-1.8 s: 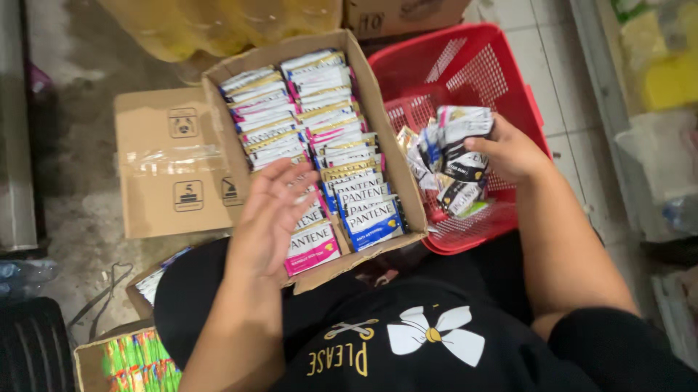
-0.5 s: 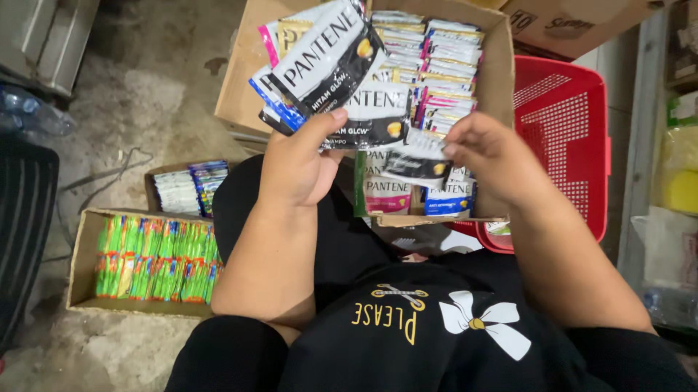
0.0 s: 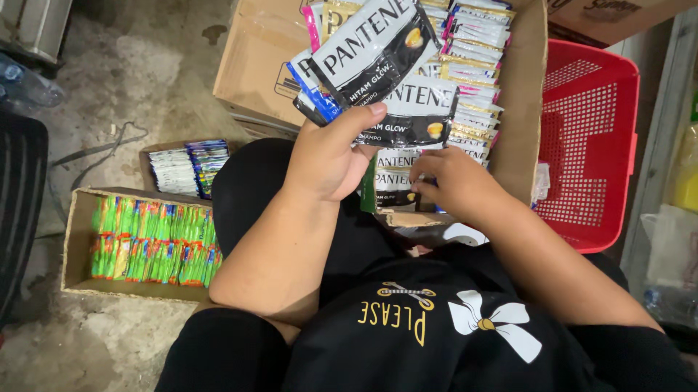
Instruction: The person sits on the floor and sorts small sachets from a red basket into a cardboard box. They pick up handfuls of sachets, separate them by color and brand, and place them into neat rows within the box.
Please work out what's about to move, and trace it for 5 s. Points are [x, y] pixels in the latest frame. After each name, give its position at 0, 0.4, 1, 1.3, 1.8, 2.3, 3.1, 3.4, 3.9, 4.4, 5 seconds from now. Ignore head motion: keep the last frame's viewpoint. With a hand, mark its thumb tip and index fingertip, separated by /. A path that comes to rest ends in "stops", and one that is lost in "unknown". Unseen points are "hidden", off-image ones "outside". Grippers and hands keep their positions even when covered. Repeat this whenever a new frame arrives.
bunch of assorted Pantene sachets: [360, 68] [350, 65] [364, 73] [383, 83] [376, 73] [376, 75] [428, 126] [377, 68] [366, 59] [370, 60] [406, 86]
black and white Pantene sachet: [410, 112] [403, 104] [411, 117] [430, 131] [428, 150] [400, 192] [428, 197] [428, 197] [428, 197] hidden hidden
black and white Pantene sachet: [373, 51] [359, 49] [372, 59] [398, 72] [391, 60] [391, 63] [481, 125] [484, 133] [424, 181] [404, 187] [405, 188]
gold and purple Pantene sachet: hidden hidden hidden hidden [413, 110] [413, 112] [451, 168] [409, 98] [402, 88] [405, 90] [431, 124]
gold and pink Pantene sachet: [338, 20] [318, 22] [338, 30] [364, 44] [349, 34] [346, 35] [427, 94] [376, 50] [364, 42] [367, 43] [414, 71]
pink and white Pantene sachet: hidden hidden hidden hidden hidden hidden hidden [388, 14] [371, 5] [379, 5] [430, 46]
blue and white Pantene sachet: [312, 87] [298, 86] [318, 94] [339, 99] [323, 91] [322, 92] [389, 125] [329, 91] [317, 86] [322, 86] [363, 100]
left hand: [376, 111]/[383, 71] [364, 102]/[367, 68] [377, 114]/[382, 79] [396, 125]/[400, 89] [382, 108]/[386, 75] [381, 109]/[390, 75] [429, 167]/[440, 132] [390, 110]/[388, 69] [381, 99]/[382, 61] [384, 99]/[385, 66] [413, 128]/[418, 102]
right hand: [415, 189]/[416, 179] [395, 204]/[394, 201] [422, 166]/[410, 161] [469, 135]/[479, 108] [462, 145]/[461, 138] [425, 193]/[425, 175] [499, 127]/[520, 107] [493, 136]/[502, 106] [435, 167]/[438, 161] [426, 178]/[424, 169] [483, 134]/[500, 100]

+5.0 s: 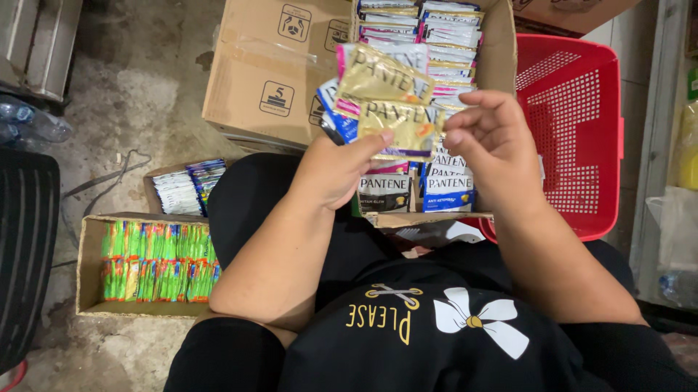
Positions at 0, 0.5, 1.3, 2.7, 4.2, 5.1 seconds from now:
bunch of assorted Pantene sachets: [376, 96] [346, 78] [356, 83] [405, 107] [392, 99] [365, 88]
gold and purple Pantene sachet: [400, 130] [386, 190] [389, 196] [391, 190] hidden hidden
gold and pink Pantene sachet: [382, 81] [352, 77] [362, 82] [420, 128] [385, 187] hidden
pink and white Pantene sachet: [395, 57] [356, 36] [369, 42] [434, 87] [426, 124] [385, 192]
blue and white Pantene sachet: [337, 111] [297, 89] [307, 90] [365, 111] [388, 89] [365, 82]
left hand: [386, 134]/[390, 110] [333, 93]/[351, 74] [345, 97]/[361, 79] [400, 132]/[406, 115] [386, 110]/[397, 99] [360, 98]/[380, 87]
right hand: [454, 136]/[467, 102] [415, 189]/[408, 172] [401, 204]/[401, 182] [453, 145]/[464, 124] [455, 134]/[458, 125] [396, 198]/[395, 181]

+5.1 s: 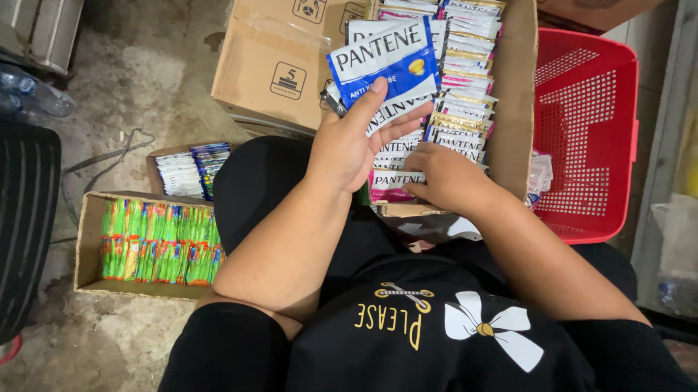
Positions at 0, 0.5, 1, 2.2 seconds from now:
bunch of assorted Pantene sachets: [384, 74] [390, 76] [439, 105] [388, 72]
blue and white Pantene sachet: [385, 68] [392, 68] [441, 113] [398, 178]
left hand: [379, 84]/[399, 73] [385, 86]/[406, 79] [432, 127]/[442, 111] [373, 74]/[381, 62]
right hand: [407, 190]/[406, 173] [408, 181]/[414, 148] [476, 124]/[507, 97] [417, 187]/[430, 168]

